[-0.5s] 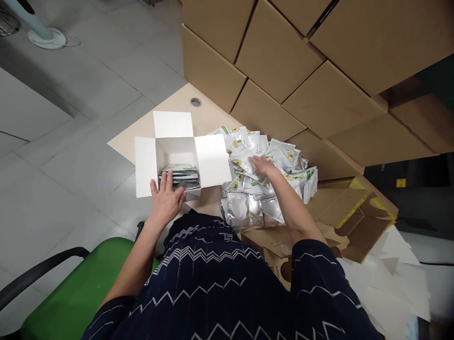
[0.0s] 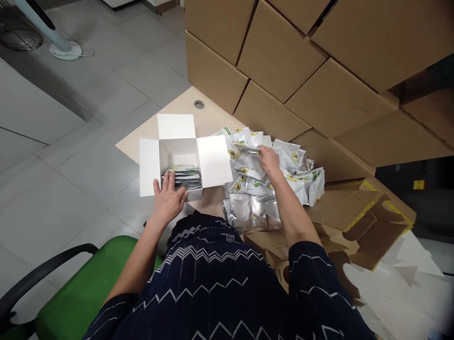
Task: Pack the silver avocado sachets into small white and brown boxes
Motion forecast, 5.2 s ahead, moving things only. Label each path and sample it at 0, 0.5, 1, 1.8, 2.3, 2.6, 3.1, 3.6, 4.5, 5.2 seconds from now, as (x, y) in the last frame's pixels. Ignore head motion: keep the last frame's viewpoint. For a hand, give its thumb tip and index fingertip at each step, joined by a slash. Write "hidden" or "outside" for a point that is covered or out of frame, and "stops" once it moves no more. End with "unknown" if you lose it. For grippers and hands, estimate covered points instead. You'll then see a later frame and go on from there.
silver avocado sachet: (248, 149) (190, 140) (174, 162) (182, 164) (182, 164) (182, 164) (182, 164) hidden hidden hidden
silver avocado sachet: hidden hidden (251, 166) (251, 166) (251, 166) (247, 159) (188, 142) (176, 159) (182, 160) (182, 160)
silver avocado sachet: hidden hidden hidden hidden hidden hidden hidden (254, 170) (247, 167) (187, 140)
right hand: (262, 152)/(257, 148) (211, 132)/(200, 132) (178, 157)/(173, 159) (252, 154)/(249, 152) (256, 173)/(250, 163) (259, 157)/(253, 154) (202, 138)/(192, 138) (176, 155)/(176, 155) (248, 180)/(243, 167) (201, 141)/(193, 139)

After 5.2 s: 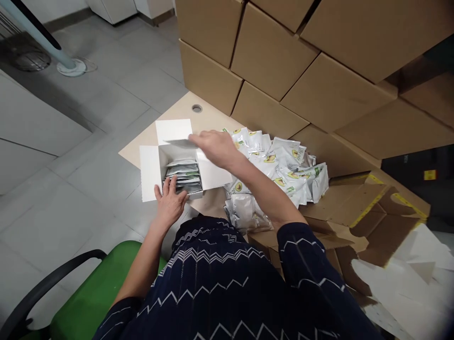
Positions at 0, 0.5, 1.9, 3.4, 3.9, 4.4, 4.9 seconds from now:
silver avocado sachet: (182, 144) (177, 162) (181, 164) hidden hidden hidden hidden
silver avocado sachet: hidden (259, 169) (255, 148) (178, 161) (182, 160) stops
right hand: (198, 143)/(190, 142) (178, 160)/(178, 159) (271, 154)/(264, 149) (182, 160)/(181, 163) (240, 156)/(238, 154) (246, 173)/(257, 159) (249, 166)/(249, 165)

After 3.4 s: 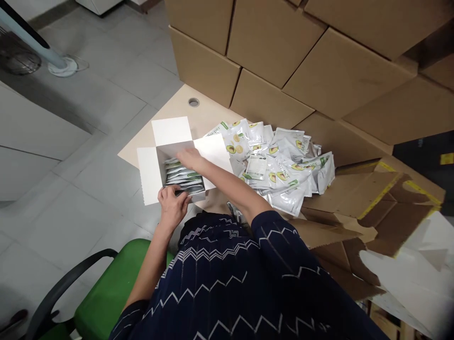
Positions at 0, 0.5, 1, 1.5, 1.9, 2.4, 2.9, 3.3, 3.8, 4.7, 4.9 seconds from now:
small white box: (179, 168) (181, 170) (181, 170) (180, 172) (181, 171) (179, 172) (181, 172) (175, 171) (167, 174) stops
silver avocado sachet: (261, 171) (261, 171) (261, 171) (252, 173) (220, 129) (173, 157) (175, 155) (183, 157) (183, 157) hidden hidden
left hand: (189, 197)/(188, 196) (186, 200)/(188, 196) (190, 200)/(190, 194) (192, 200)/(194, 193) (197, 200)/(197, 194) (200, 201)/(199, 195) (202, 199)/(198, 196) (187, 203)/(185, 201) (164, 212)/(161, 209) (159, 181)/(150, 177) (159, 178)/(123, 168)
right hand: (182, 159)/(181, 162) (241, 150)/(239, 148) (248, 168)/(259, 152) (251, 161)/(251, 159) (220, 121)/(214, 116) (180, 151)/(175, 152) (178, 148)/(178, 149) (199, 142)/(200, 134) (199, 146)/(200, 148) (183, 161)/(183, 163) (184, 161)/(178, 143)

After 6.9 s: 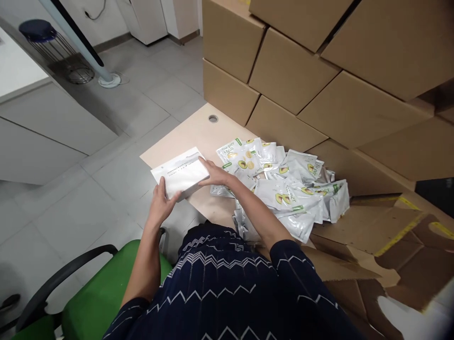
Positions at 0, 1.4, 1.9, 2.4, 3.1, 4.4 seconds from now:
small white box: (182, 176) (217, 121) (222, 115) (229, 113) stops
small brown cardboard box: (348, 286) (348, 286) (348, 286) (348, 286) (335, 300) (210, 180)
left hand: (179, 192)/(163, 176) (205, 123)/(204, 110) (213, 119)/(206, 107) (223, 129)/(220, 121) (266, 231)/(268, 231) (183, 203)/(176, 193)
right hand: (200, 182)/(198, 156) (220, 135)/(224, 126) (232, 135)/(234, 123) (323, 208)/(311, 201) (378, 280)/(371, 284) (226, 165)/(227, 157)

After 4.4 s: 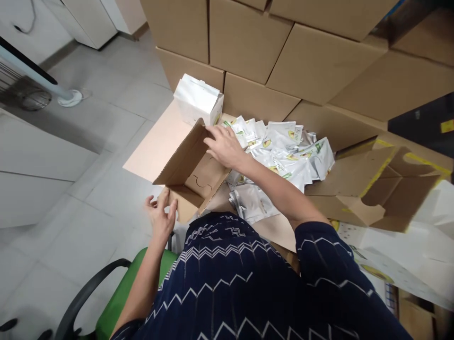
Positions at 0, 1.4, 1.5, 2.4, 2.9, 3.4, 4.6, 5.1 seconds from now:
small brown cardboard box: (195, 172) (137, 167) (124, 176) (205, 172) stops
silver avocado sachet: (221, 165) (221, 165) (217, 169) (248, 171) (251, 168) (257, 132) (216, 204) (217, 202)
left hand: (175, 201)/(166, 194) (148, 211)/(158, 208) (147, 215)/(153, 214) (209, 207)/(208, 209) (209, 208)/(212, 203) (209, 207)/(211, 207) (207, 204)/(205, 191) (210, 205)/(209, 205)
right hand: (205, 152)/(204, 145) (220, 137)/(218, 137) (203, 162)/(202, 155) (241, 177)/(242, 162) (265, 168)/(261, 162) (274, 156)/(276, 147) (206, 204)/(209, 205) (257, 183)/(255, 179)

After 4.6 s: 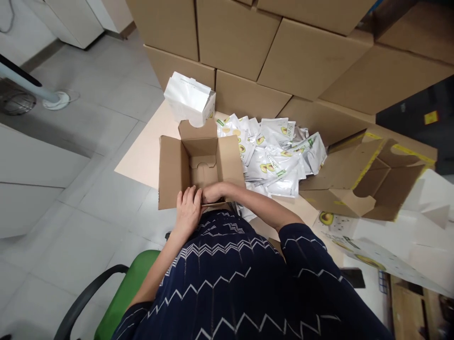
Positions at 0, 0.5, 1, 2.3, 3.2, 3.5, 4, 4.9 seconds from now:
silver avocado sachet: (253, 195) (253, 195) (249, 196) (208, 198) (213, 199) (213, 199) (213, 199) hidden
silver avocado sachet: hidden hidden hidden (250, 205) (250, 205) (253, 202) (225, 139) (211, 195)
left hand: (203, 204)/(200, 191) (206, 205)/(204, 205) (206, 205)/(203, 205) (203, 203)/(201, 197) (204, 205)/(206, 199) (205, 205)/(207, 200) (203, 205)/(208, 203) (204, 204)/(205, 188)
right hand: (202, 204)/(205, 205) (252, 180)/(250, 176) (247, 191)/(245, 191) (202, 197)/(204, 198) (245, 188)/(243, 191) (254, 199)/(250, 196) (245, 149)/(238, 142) (204, 187)/(203, 188)

